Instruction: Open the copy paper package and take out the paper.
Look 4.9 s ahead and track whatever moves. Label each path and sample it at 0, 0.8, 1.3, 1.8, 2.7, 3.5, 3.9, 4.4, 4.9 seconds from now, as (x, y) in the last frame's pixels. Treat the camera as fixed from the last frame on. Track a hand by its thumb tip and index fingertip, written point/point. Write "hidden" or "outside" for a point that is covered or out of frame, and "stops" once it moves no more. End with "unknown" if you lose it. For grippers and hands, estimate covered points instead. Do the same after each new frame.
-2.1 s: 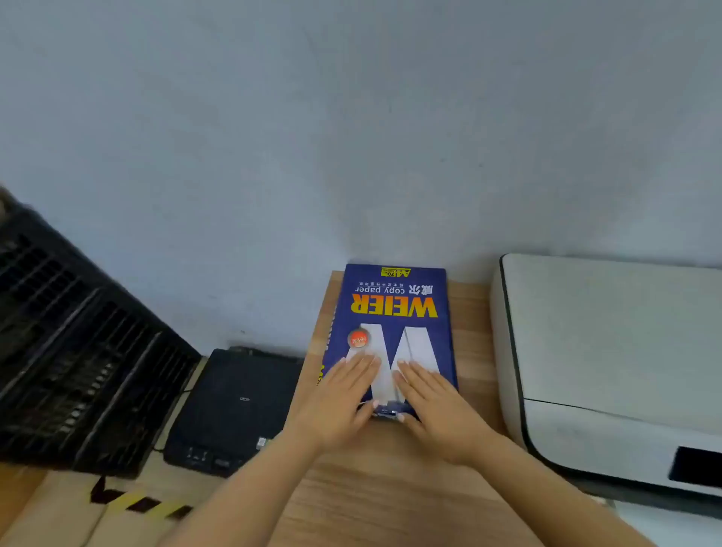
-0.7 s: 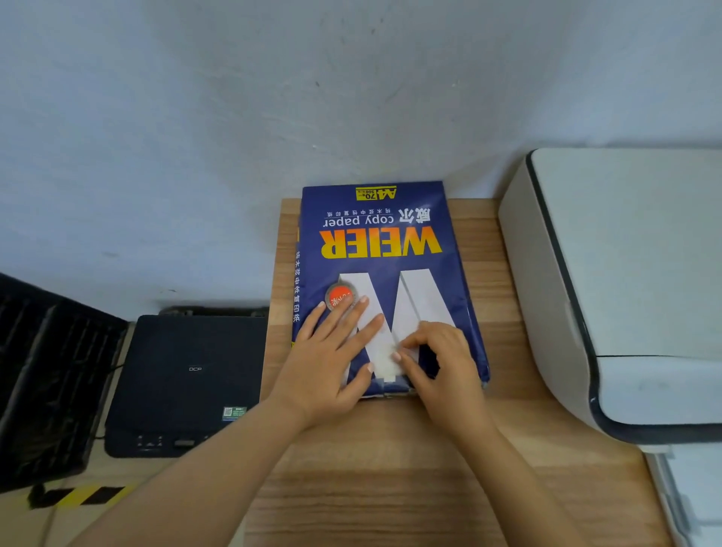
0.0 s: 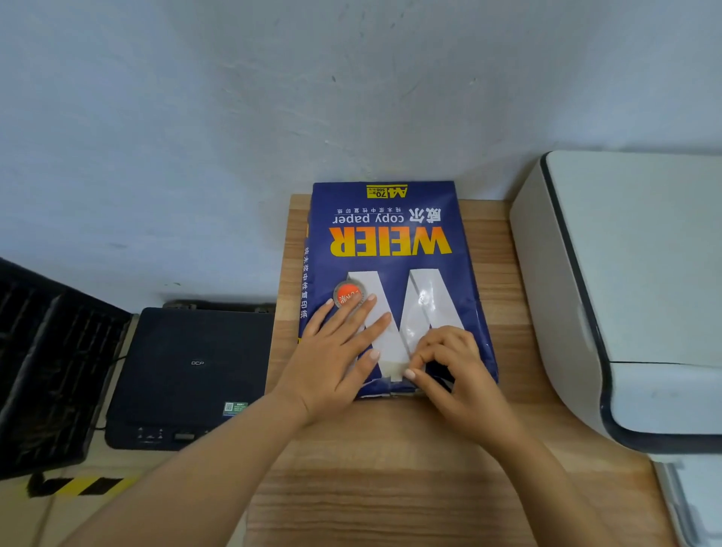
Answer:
blue copy paper package: (391, 282) (397, 292) (400, 299) (401, 300) (401, 298) (402, 302) (411, 317) (506, 450) (506, 450)
white paper sheets: hidden hidden hidden (399, 382) (399, 379) (399, 381) (403, 425) (425, 509) outside
left hand: (376, 346)/(389, 308) (404, 404)/(393, 312) (387, 410)/(386, 354) (376, 363)/(378, 333) (377, 362)/(378, 338) (377, 363)/(378, 340) (398, 446)/(387, 380) outside/(393, 541) outside
right hand: (406, 372)/(409, 373) (439, 419)/(431, 389) (451, 405)/(447, 398) (435, 405)/(431, 396) (439, 388)/(430, 378) (441, 384)/(431, 378) (446, 426)/(446, 423) (512, 506)/(503, 481) (523, 530)/(518, 523)

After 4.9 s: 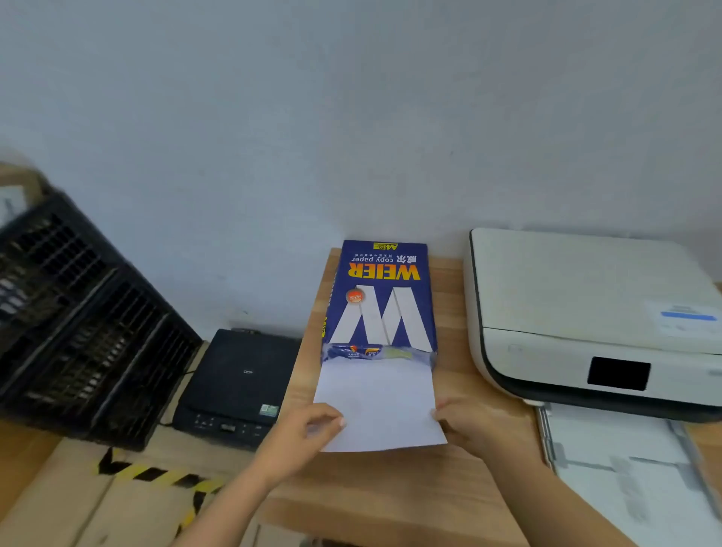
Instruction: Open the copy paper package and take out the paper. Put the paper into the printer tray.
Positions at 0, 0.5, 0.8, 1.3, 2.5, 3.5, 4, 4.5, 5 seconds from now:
white paper sheets: (378, 401) (384, 437) (377, 460) (376, 367) (386, 363) (611, 527) outside outside outside
left hand: (345, 420)/(348, 426) (325, 426)/(318, 416) (320, 443)/(318, 413) (311, 373)/(305, 353) (314, 351)/(319, 341) (522, 475)/(517, 425) outside/(614, 492) (620, 537)/(586, 489) (607, 518)/(607, 494)
right hand: (433, 423)/(428, 413) (454, 461)/(456, 461) (449, 488)/(443, 481) (444, 422)/(442, 411) (454, 363)/(456, 354) (705, 517)/(701, 480) outside outside outside/(719, 517)

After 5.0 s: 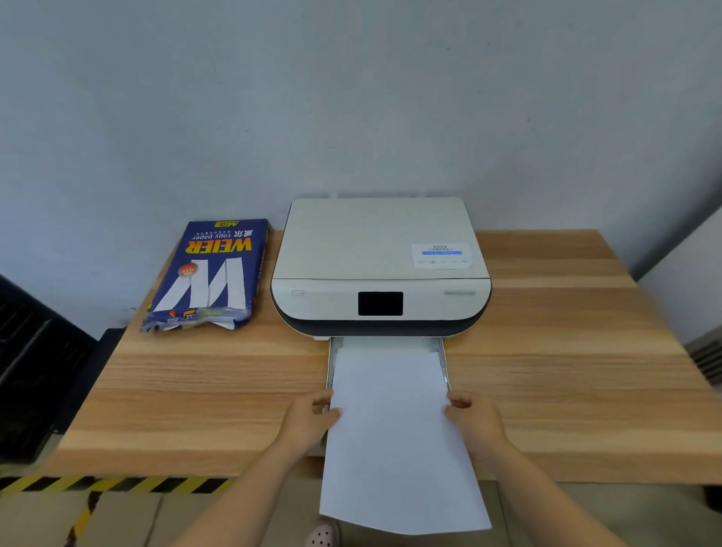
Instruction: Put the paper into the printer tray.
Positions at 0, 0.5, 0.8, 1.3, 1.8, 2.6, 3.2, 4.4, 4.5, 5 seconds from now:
white paper sheets: (396, 429) (396, 418) (392, 410) (391, 424) (388, 409) (388, 388) stops
left hand: (341, 412)/(346, 394) (342, 398)/(336, 379) (339, 387)/(335, 375) (340, 438)/(339, 408) (338, 444)/(339, 415) (348, 427)/(345, 398) (348, 430)/(346, 401) (338, 411)/(332, 388) (336, 409)/(331, 389) (331, 395)/(328, 390)
right hand: (446, 414)/(441, 401) (445, 398)/(447, 384) (442, 391)/(443, 382) (449, 432)/(447, 408) (447, 436)/(446, 410) (441, 417)/(443, 393) (439, 428)/(439, 400) (438, 416)/(439, 413) (440, 414)/(440, 413) (450, 396)/(448, 400)

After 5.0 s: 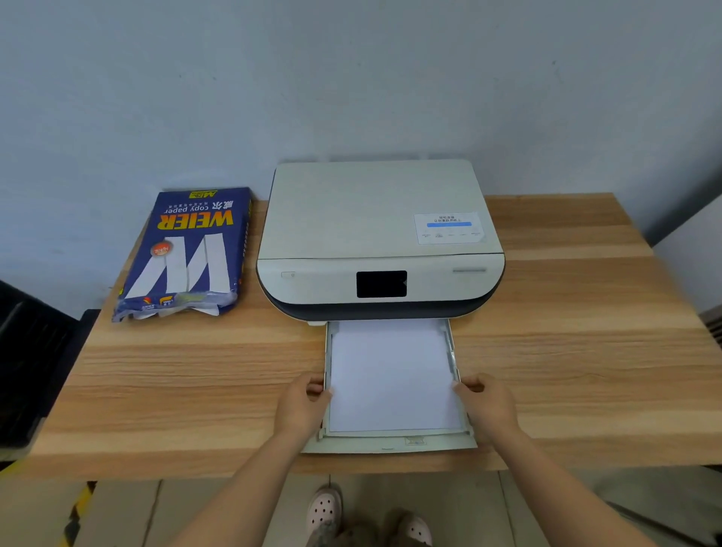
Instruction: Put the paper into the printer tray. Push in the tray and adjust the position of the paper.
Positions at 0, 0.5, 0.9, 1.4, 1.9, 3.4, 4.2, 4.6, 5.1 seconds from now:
white paper sheets: (393, 371) (392, 370) (393, 371) (393, 372) (391, 370) (391, 372) (391, 368) (389, 360) (388, 356)
printer paper tray: (393, 385) (393, 385) (393, 385) (393, 385) (393, 385) (391, 383) (391, 376) (389, 368) (388, 365)
left hand: (331, 385)/(327, 380) (325, 380)/(325, 379) (326, 381)/(323, 380) (326, 380)/(324, 380) (332, 377)/(326, 355) (339, 389)/(328, 351) (357, 435)/(326, 367) (357, 418)/(331, 353) (352, 406)/(354, 378)
right hand: (459, 383)/(456, 387) (461, 379)/(461, 393) (458, 380)/(460, 391) (455, 378)/(456, 389) (449, 374)/(453, 358) (435, 391)/(451, 356) (427, 437)/(449, 364) (425, 418)/(441, 355) (432, 414)/(420, 384)

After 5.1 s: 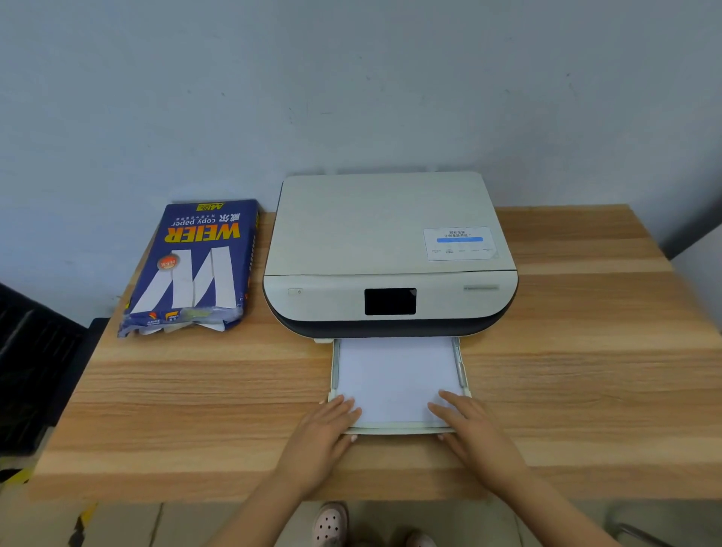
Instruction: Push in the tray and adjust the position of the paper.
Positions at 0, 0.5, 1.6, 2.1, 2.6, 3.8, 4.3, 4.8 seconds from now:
white paper sheets: (397, 377) (398, 364) (398, 352) (397, 346) (396, 342) hidden hidden hidden
printer paper tray: (397, 386) (398, 372) (395, 358) (395, 351) (393, 346) (390, 339) stops
left hand: (359, 430)/(362, 399) (357, 403)/(363, 377) (372, 409)/(357, 368) (368, 397)/(356, 355) (371, 393)/(356, 350) (368, 365)/(341, 340) (376, 355)/(347, 337) (375, 364)/(358, 334)
right hand: (442, 438)/(430, 405) (439, 404)/(425, 376) (460, 427)/(429, 373) (452, 409)/(428, 362) (445, 387)/(434, 344) (422, 375)/(432, 345) (414, 372)/(428, 339) (417, 373)/(427, 335)

